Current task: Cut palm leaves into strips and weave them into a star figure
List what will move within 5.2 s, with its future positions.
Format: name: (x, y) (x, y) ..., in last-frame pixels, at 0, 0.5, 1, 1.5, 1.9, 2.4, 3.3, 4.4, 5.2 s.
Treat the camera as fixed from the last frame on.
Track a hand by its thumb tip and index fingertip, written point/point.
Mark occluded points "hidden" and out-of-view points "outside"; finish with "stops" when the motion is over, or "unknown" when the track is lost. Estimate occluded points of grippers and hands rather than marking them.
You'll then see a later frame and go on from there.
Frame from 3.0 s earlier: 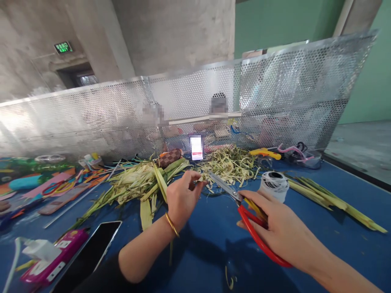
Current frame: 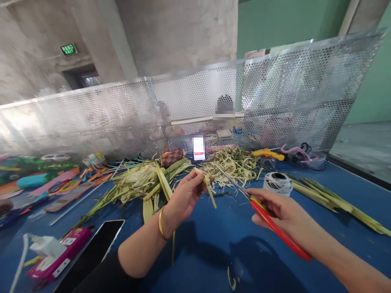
red and yellow scissors: (257, 205) (252, 213) (248, 215) (246, 214) (252, 203) (252, 201) (261, 203) (250, 215) (248, 211)
woven palm leaf figure: (207, 181) (200, 184) (201, 187) (201, 186) (207, 187) (213, 191) (234, 206) (232, 206) (213, 186)
left hand: (208, 174)/(204, 178) (207, 179)/(203, 180) (210, 181)/(206, 182) (209, 181)/(206, 184) (209, 180)/(205, 182) (213, 185)/(212, 184) (235, 204)/(224, 206) (232, 200)/(232, 209) (212, 180)/(212, 190)
right hand: (246, 216)/(241, 195) (245, 229)/(235, 201) (240, 223)/(229, 204) (240, 221)/(229, 207) (243, 212)/(239, 194) (243, 206)/(240, 197) (241, 207)/(244, 194) (233, 221)/(235, 205) (236, 219)/(236, 198)

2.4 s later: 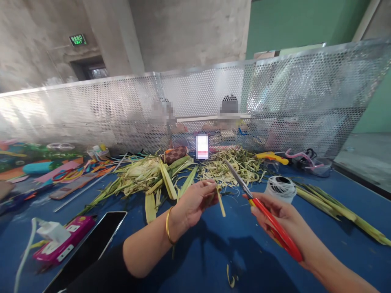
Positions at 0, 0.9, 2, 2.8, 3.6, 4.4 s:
red and yellow scissors: (257, 203) (265, 205) (254, 216) (251, 213) (248, 215) (246, 216)
woven palm leaf figure: (218, 190) (238, 206) (236, 206) (219, 186) (221, 192) (220, 193)
left hand: (218, 184)/(216, 184) (239, 204)/(228, 206) (236, 200)/(236, 209) (218, 179)/(218, 189) (221, 184)/(222, 189) (221, 180)/(219, 189)
right hand: (247, 207)/(244, 198) (245, 207)/(248, 195) (237, 221)/(239, 206) (240, 220)/(240, 199) (241, 218)/(241, 200) (239, 220)/(238, 204)

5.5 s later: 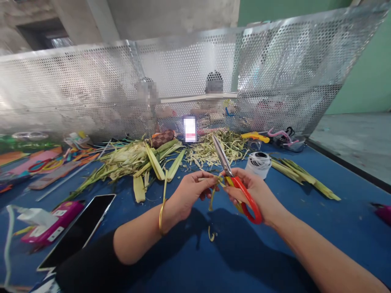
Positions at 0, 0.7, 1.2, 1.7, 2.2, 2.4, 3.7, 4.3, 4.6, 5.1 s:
red and yellow scissors: (235, 181) (231, 185) (248, 183) (242, 190) (242, 190) (242, 190) (241, 185) (241, 185) (241, 185) (232, 191)
woven palm leaf figure: (218, 181) (216, 179) (211, 176) (208, 177) (208, 177) (208, 178) (197, 161) (198, 161) (198, 161) (201, 163)
left hand: (220, 179)/(215, 182) (219, 180)/(217, 185) (212, 173)/(214, 180) (210, 173)/(215, 180) (209, 174)/(216, 179) (210, 173)/(215, 179) (195, 157)/(196, 161) (196, 158)/(197, 161) (197, 158)/(197, 161) (200, 161)/(199, 161)
right hand: (220, 191)/(220, 177) (220, 192)/(221, 178) (236, 189)/(234, 172) (232, 198)/(228, 190) (231, 198)/(228, 192) (231, 199)/(229, 194) (233, 190)/(230, 176) (233, 191)/(230, 179) (233, 191)/(231, 180) (238, 193)/(232, 183)

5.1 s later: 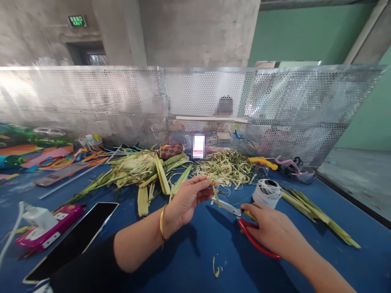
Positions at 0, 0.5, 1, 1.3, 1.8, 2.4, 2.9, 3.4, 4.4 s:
red and yellow scissors: (242, 218) (270, 258) stops
woven palm leaf figure: (213, 184) (225, 195) (221, 210) (216, 209) stops
left hand: (212, 181)/(211, 181) (225, 198)/(221, 194) (228, 216)/(221, 222) (223, 212)/(217, 220) (225, 213)/(215, 223) (222, 209)/(219, 216) (218, 202)/(211, 213) (218, 200)/(216, 210) (223, 214)/(219, 218)
right hand: (246, 222)/(240, 209) (230, 207)/(228, 208) (222, 217)/(226, 233) (217, 222)/(221, 237) (217, 221)/(220, 235) (219, 221)/(219, 226) (221, 221)/(221, 219) (222, 221)/(221, 226) (217, 222)/(218, 229)

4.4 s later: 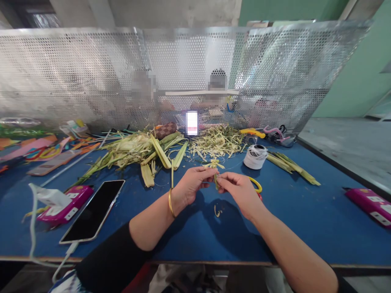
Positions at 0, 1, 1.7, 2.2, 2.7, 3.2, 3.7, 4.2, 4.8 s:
left hand: (220, 172)/(217, 176) (220, 173)/(215, 179) (217, 180)/(219, 179) (218, 180)/(218, 178) (216, 178)/(216, 175) (221, 176)/(220, 178) stops
right hand: (216, 178)/(216, 184) (218, 177)/(217, 184) (221, 178)/(219, 183) (223, 176)/(221, 182) (224, 177)/(222, 181) (225, 178)/(226, 182) (221, 181)/(221, 186) (220, 182)/(223, 187) (222, 177)/(222, 182)

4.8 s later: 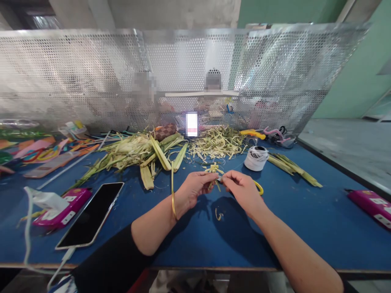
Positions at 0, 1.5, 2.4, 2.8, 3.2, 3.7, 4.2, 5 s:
woven palm leaf figure: (215, 172) (214, 173) (221, 182) (222, 184) (221, 184) (222, 187) (220, 186) (218, 186)
left hand: (220, 176)/(218, 180) (221, 179)/(218, 181) (230, 183)/(225, 188) (231, 186)/(225, 191) (230, 184)/(225, 189) (232, 186)/(230, 189) (232, 185)/(224, 194) (232, 184)/(228, 190)

